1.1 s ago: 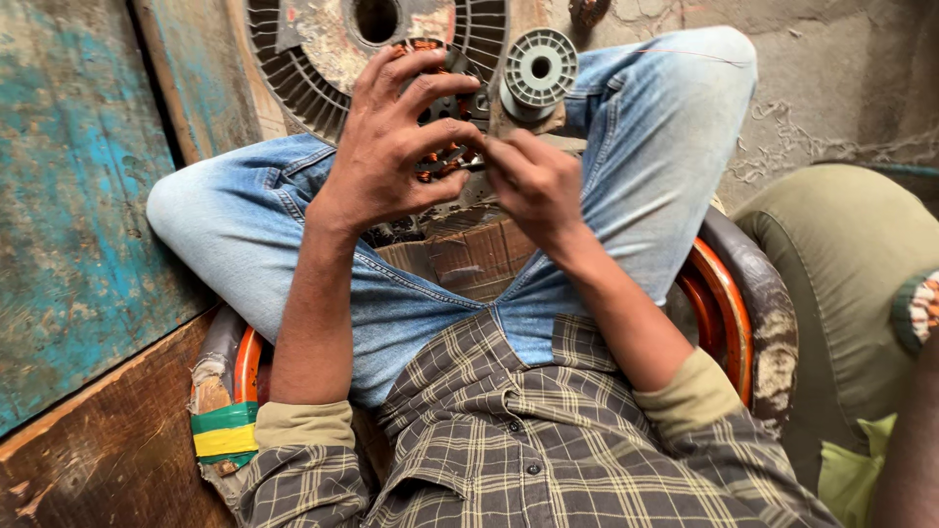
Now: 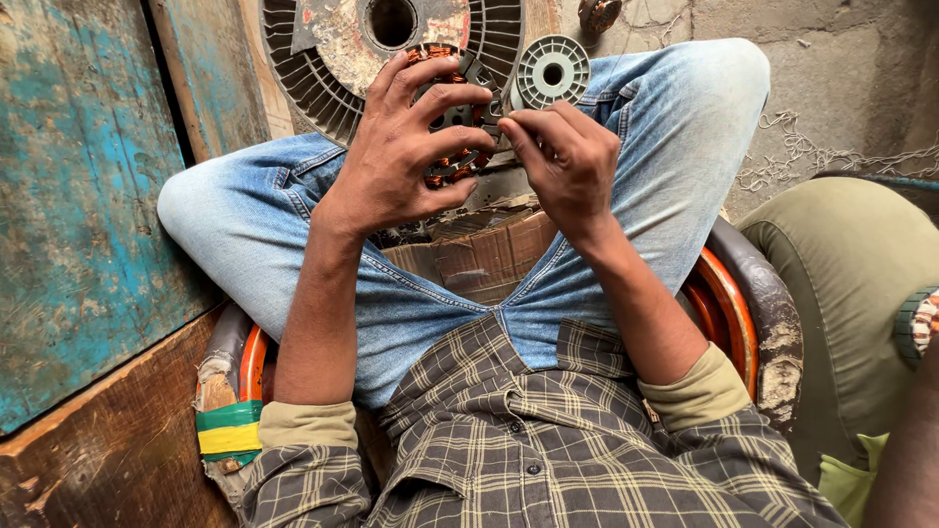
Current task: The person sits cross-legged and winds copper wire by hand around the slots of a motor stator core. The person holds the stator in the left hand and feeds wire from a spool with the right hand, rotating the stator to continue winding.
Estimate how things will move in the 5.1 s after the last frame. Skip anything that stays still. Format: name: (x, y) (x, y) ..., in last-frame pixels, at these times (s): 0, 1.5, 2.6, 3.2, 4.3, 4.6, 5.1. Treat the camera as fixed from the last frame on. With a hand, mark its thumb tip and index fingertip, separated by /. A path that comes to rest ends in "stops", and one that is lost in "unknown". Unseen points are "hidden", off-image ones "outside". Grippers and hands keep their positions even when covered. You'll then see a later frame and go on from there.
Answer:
thin copper wire strand: (497, 123) (504, 123) hidden (477, 171) (492, 147) (485, 159) (475, 178)
left hand: (473, 178)/(485, 147) (474, 179)/(486, 151) (474, 181)/(489, 118) (472, 200)/(459, 79) (473, 181)/(482, 141) (470, 182)/(480, 139) (470, 200)/(475, 125)
right hand: (506, 123)/(513, 118) (512, 124)/(521, 120) (489, 166)/(492, 167) (486, 181)/(485, 173) (500, 155)/(502, 155) (483, 157)/(489, 163) (478, 194)/(487, 187)

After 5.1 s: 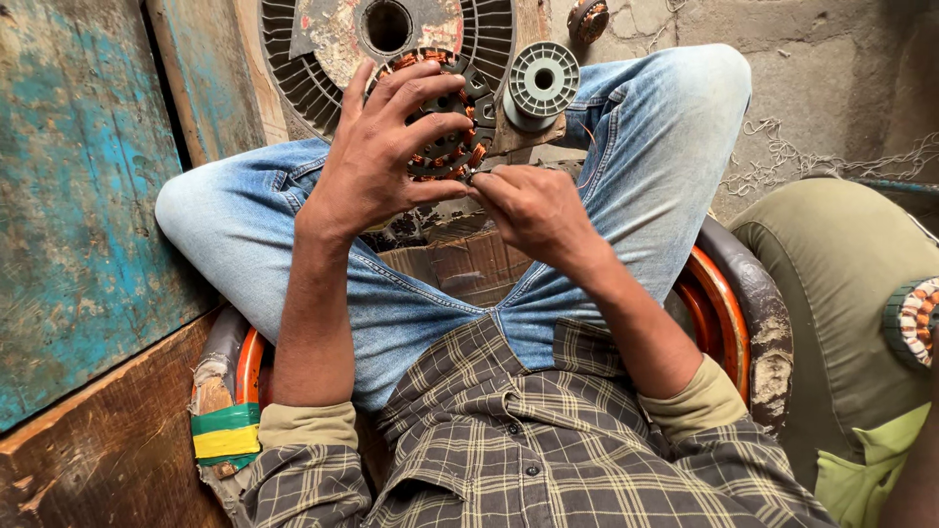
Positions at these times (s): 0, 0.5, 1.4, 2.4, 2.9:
thin copper wire strand: (468, 179) hidden hidden (466, 150) (489, 120)
left hand: (464, 200)/(468, 127) (463, 197)/(471, 122) (460, 189)/(475, 152) (437, 194)/(447, 150) (459, 147)/(444, 148)
right hand: (472, 194)/(480, 188) (475, 147)/(488, 142) (493, 157)/(493, 153) (471, 152)/(493, 140) (499, 109)/(508, 99)

